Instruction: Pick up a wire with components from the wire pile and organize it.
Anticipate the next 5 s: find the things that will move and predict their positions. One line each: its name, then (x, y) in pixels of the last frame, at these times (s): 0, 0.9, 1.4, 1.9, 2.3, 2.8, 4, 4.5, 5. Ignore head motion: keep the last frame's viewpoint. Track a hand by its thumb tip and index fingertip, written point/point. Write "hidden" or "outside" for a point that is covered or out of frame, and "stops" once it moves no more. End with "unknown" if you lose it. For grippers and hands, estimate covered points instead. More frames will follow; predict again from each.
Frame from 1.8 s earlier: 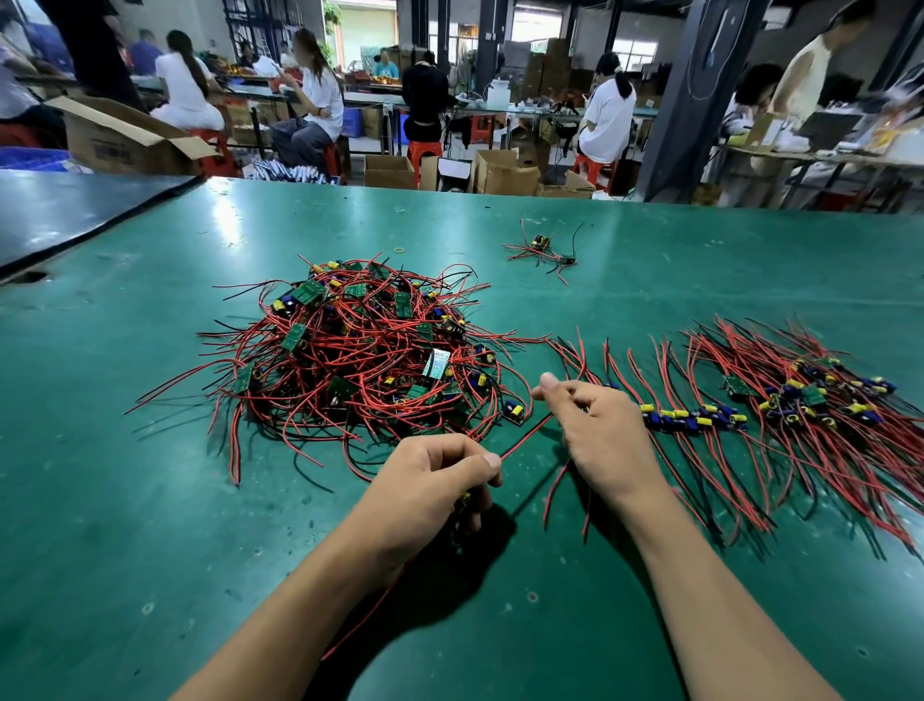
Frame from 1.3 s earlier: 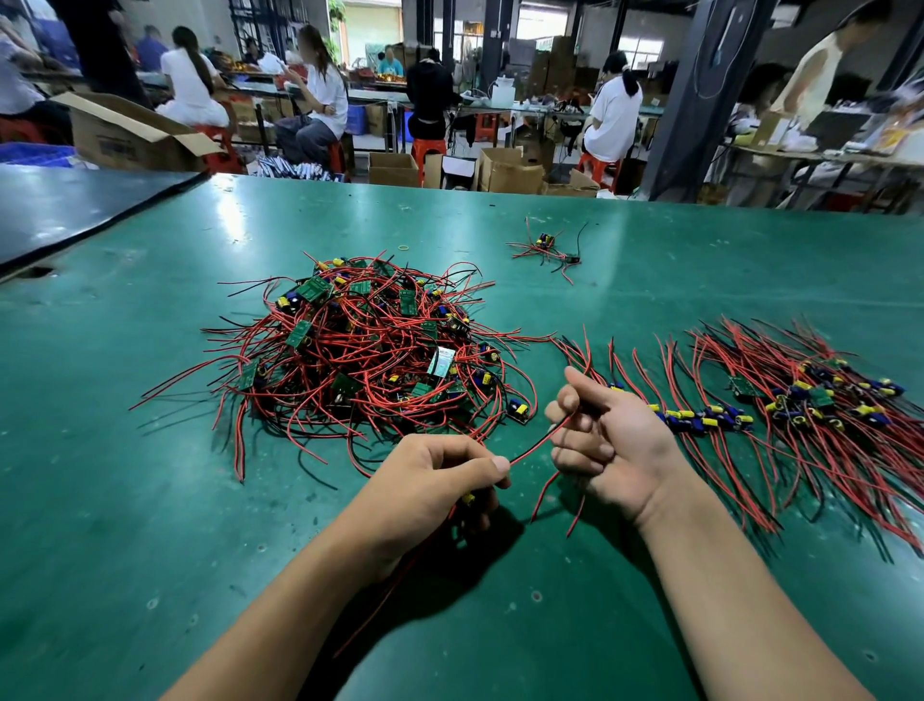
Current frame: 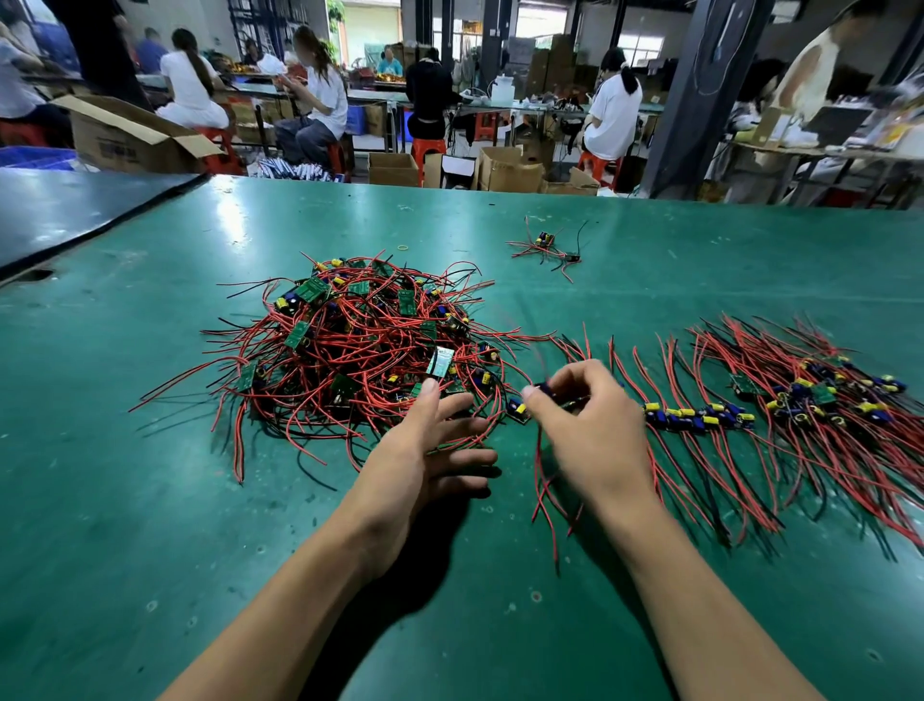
small circuit board with red and black wires: (550, 396) hidden hidden hidden hidden hidden (578, 410) stops
small circuit board with red and black wires: (517, 409) (527, 423) (478, 409) (483, 416) (479, 436) (499, 443) (466, 485) (468, 479) (481, 487)
left hand: (444, 387)/(481, 400) (479, 443)/(489, 424) (460, 404)/(489, 435) (479, 424)/(486, 407) (495, 447)/(478, 418) (497, 460)/(501, 443) (496, 444)/(504, 457) (490, 448)/(500, 461) (499, 458)/(518, 468)
right hand: (538, 385)/(559, 392) (515, 420)/(517, 396) (495, 416)/(478, 402) (494, 412)/(476, 406) (476, 421)/(463, 400) (500, 385)/(495, 395) (472, 409)/(462, 421) (473, 403)/(445, 426) (536, 359)/(502, 409)

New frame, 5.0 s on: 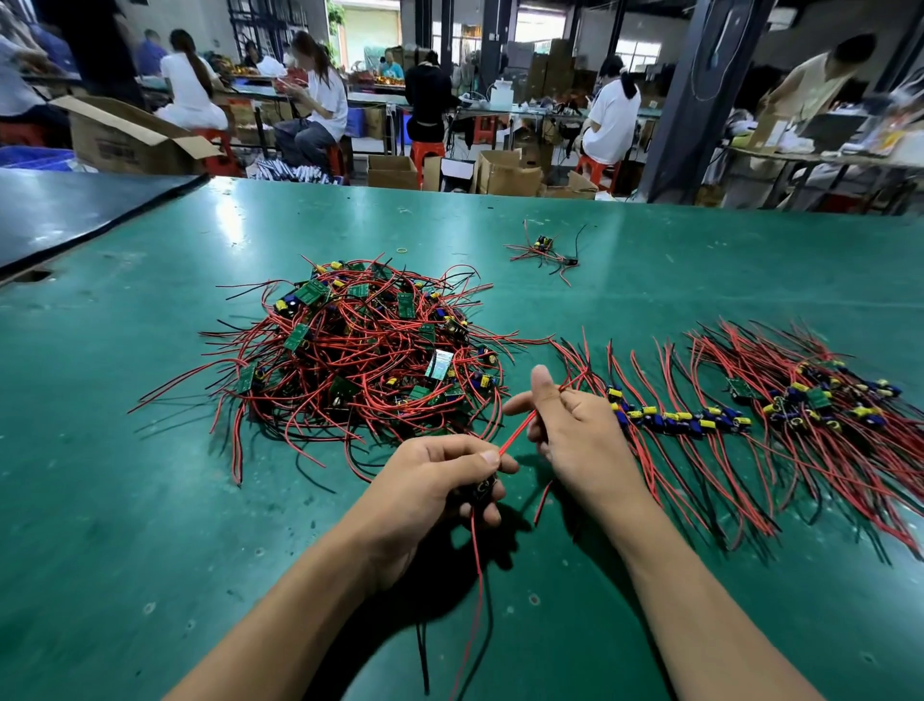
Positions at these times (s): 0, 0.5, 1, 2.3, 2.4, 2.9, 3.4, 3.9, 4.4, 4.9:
small circuit board with red and black wires: (481, 489) (468, 505) (462, 504) (456, 502) (456, 502) (458, 508) (442, 467) (426, 428) (465, 393) (456, 382)
left hand: (498, 460)/(517, 470) (497, 453)/(511, 465) (496, 457)/(500, 470) (496, 459)/(501, 469) (496, 460)/(502, 469) (507, 470)/(511, 478) (462, 419)/(474, 411) (422, 379)/(419, 377) (447, 391)/(459, 387) (445, 394)/(457, 394)
right hand: (535, 362)/(501, 412) (489, 382)/(465, 429) (516, 376)/(484, 415) (514, 379)/(492, 413) (527, 370)/(497, 410) (543, 369)/(551, 403) (486, 419)/(478, 422) (417, 479)/(459, 458) (471, 394)/(456, 414) (467, 410)/(454, 401)

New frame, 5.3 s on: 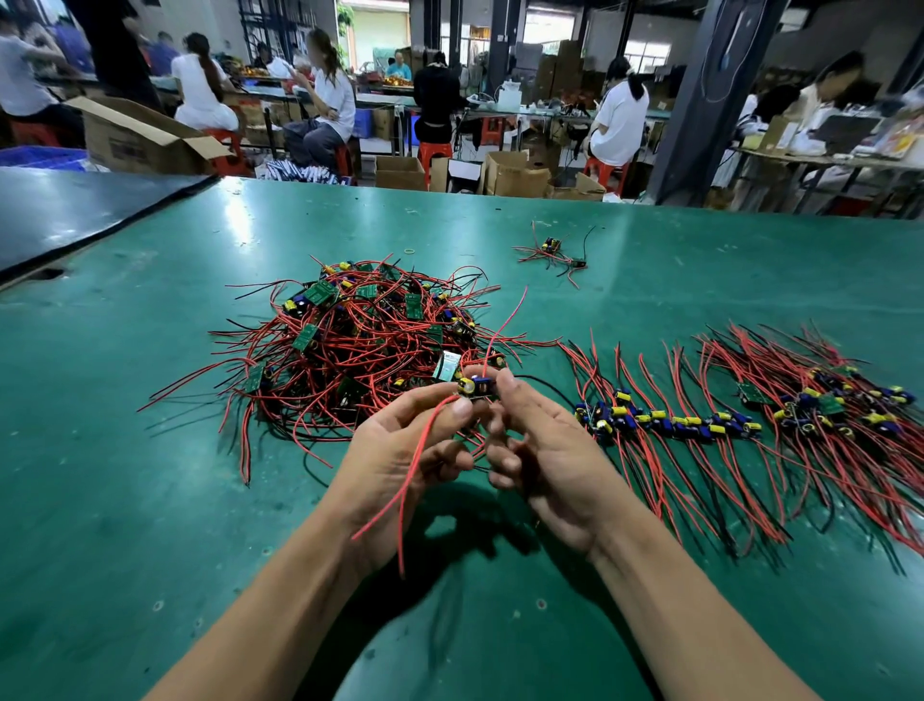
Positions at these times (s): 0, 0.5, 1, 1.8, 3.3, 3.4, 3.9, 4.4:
small circuit board with red and black wires: (476, 386) (492, 426) (483, 473) (489, 491) (477, 498) (478, 498) (471, 496) (462, 499)
left hand: (471, 414)/(472, 393) (487, 428)/(485, 426) (496, 447)/(508, 452) (500, 472)/(505, 471) (492, 455)/(494, 466) (494, 458)/(496, 467) (495, 460)/(496, 471) (490, 454)/(492, 463)
right hand: (494, 380)/(460, 377) (492, 399)/(485, 408) (481, 413)/(463, 425) (479, 408)/(454, 436) (510, 391)/(493, 418) (525, 386)/(509, 413) (559, 370)/(544, 403) (488, 391)/(466, 420)

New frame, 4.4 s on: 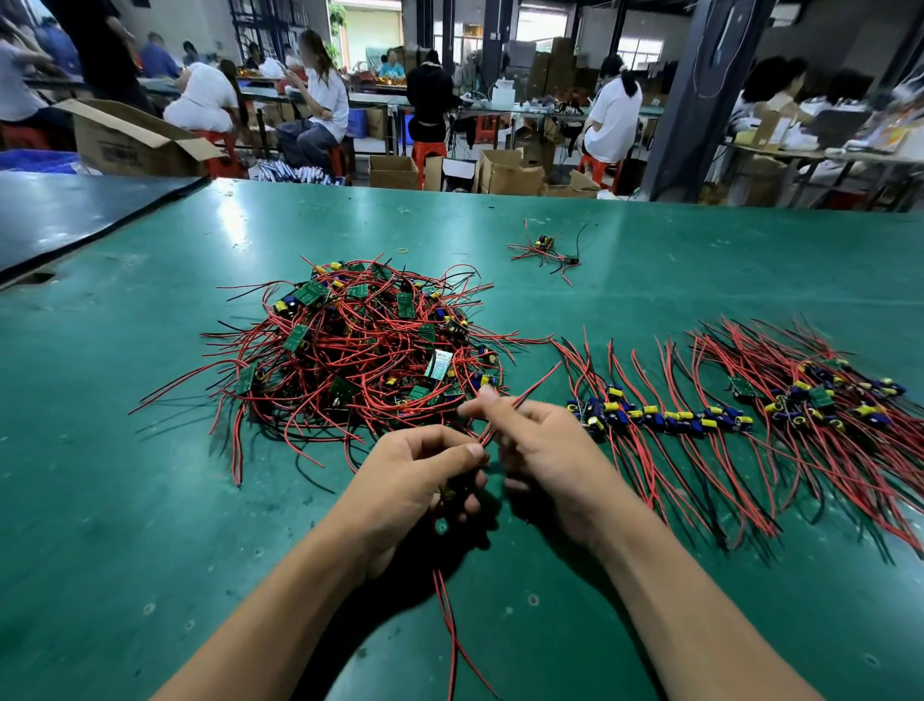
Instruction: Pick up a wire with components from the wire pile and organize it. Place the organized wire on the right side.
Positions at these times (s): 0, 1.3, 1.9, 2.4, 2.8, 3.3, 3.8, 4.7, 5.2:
small circuit board with red and black wires: (450, 496) (457, 494) (475, 451) (600, 400) (627, 407) stops
small circuit board with red and black wires: (482, 380) (482, 380) (482, 380) (482, 380) (482, 380) (482, 380) (486, 382) (540, 382) (550, 396)
left hand: (482, 452)/(484, 460) (481, 452)/(488, 458) (411, 376)/(474, 400) (434, 390)/(486, 422) (482, 458)/(494, 438) (478, 468)/(490, 436) (469, 465)/(480, 449) (473, 442)/(480, 430) (473, 429)/(485, 433)
right hand: (479, 389)/(458, 418) (538, 358)/(512, 386) (462, 425)/(483, 385) (572, 391)/(595, 363) (498, 421)/(496, 425) (543, 407)/(551, 409) (499, 427)/(493, 431) (568, 350)/(564, 363) (548, 354)/(537, 374)

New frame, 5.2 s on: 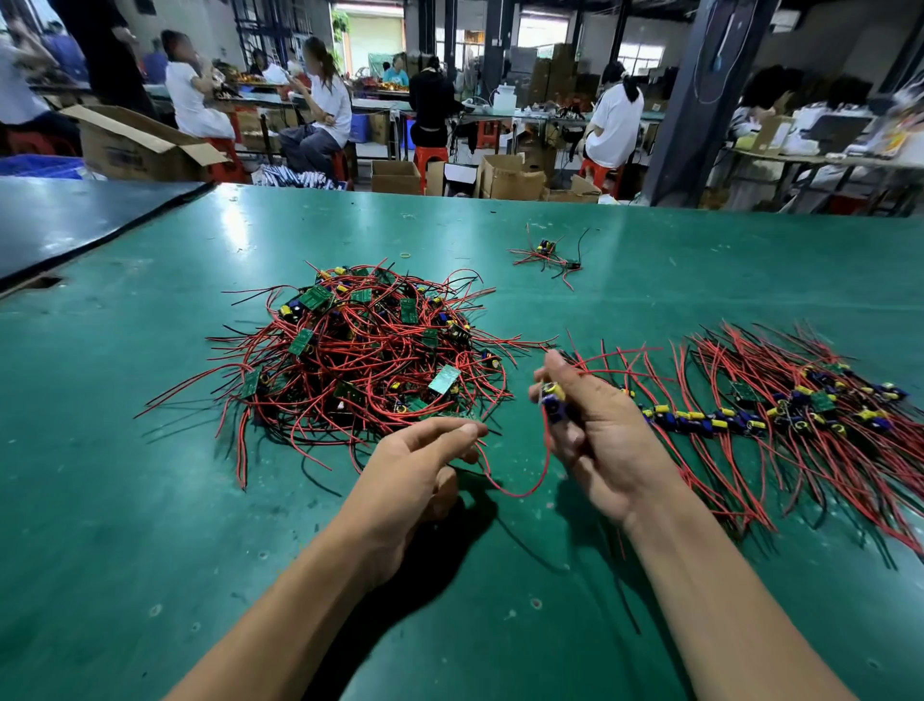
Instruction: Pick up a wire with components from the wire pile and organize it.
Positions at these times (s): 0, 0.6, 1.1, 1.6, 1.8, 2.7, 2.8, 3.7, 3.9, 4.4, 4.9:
small circuit board with red and black wires: (552, 400) (488, 461) (488, 483) (488, 494) (486, 501) (467, 498) (462, 503) (457, 502) (467, 483) (453, 413) (471, 418)
left hand: (474, 433)/(486, 437) (479, 408)/(501, 425) (503, 462)/(497, 440) (495, 451)/(507, 465) (496, 463)/(504, 479) (491, 454)/(500, 477) (491, 456)/(499, 477) (506, 474)/(499, 490) (478, 433)/(484, 449) (428, 389)/(439, 396) (457, 408)/(483, 423)
right hand: (550, 358)/(539, 378) (474, 400)/(484, 429) (491, 386)/(488, 424) (466, 422)/(459, 449) (477, 410)/(464, 453) (481, 404)/(458, 451) (487, 401)/(462, 453) (549, 366)/(546, 422) (539, 356)/(505, 408) (449, 426)/(463, 456) (490, 403)/(508, 435)

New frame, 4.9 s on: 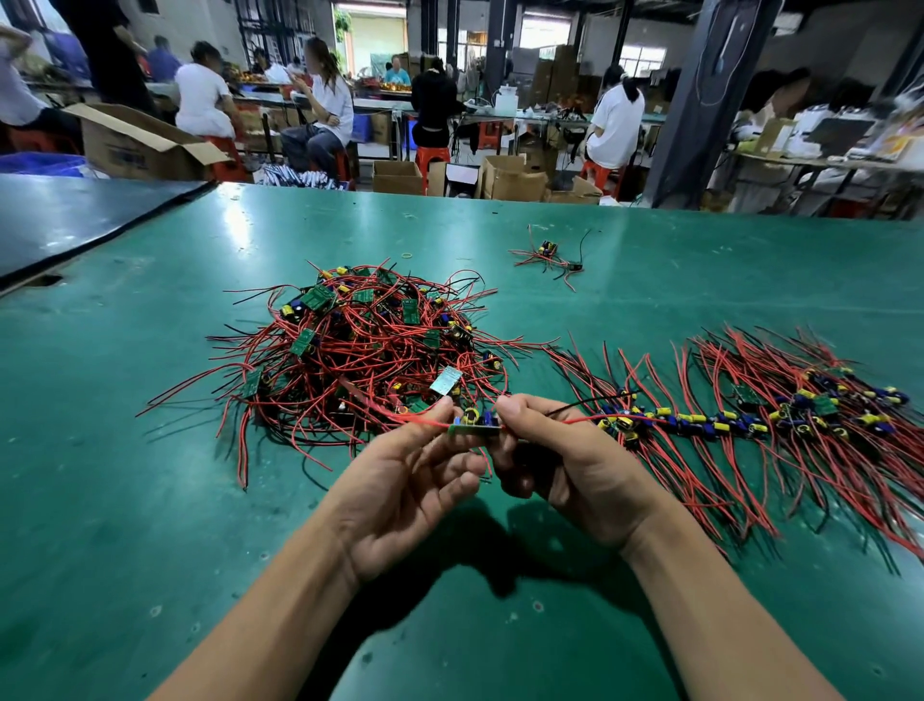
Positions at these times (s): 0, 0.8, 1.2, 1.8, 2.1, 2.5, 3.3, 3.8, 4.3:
small circuit board with red and black wires: (475, 421) (489, 494) (480, 488) (476, 502) (476, 510) (481, 514) (482, 432) (636, 397) (619, 404)
left hand: (461, 410)/(487, 426) (504, 462)/(507, 479) (491, 452)/(490, 481) (499, 458)/(507, 479) (504, 465)/(503, 492) (510, 469)/(512, 494) (432, 386)/(470, 392) (465, 438)/(469, 412) (445, 439)/(439, 407)
right hand: (494, 405)/(512, 438) (478, 422)/(469, 441) (484, 414)/(468, 449) (499, 390)/(479, 430) (513, 391)/(501, 441) (575, 364)/(545, 417) (468, 447)/(483, 421) (615, 387)/(641, 374) (511, 415)/(514, 407)

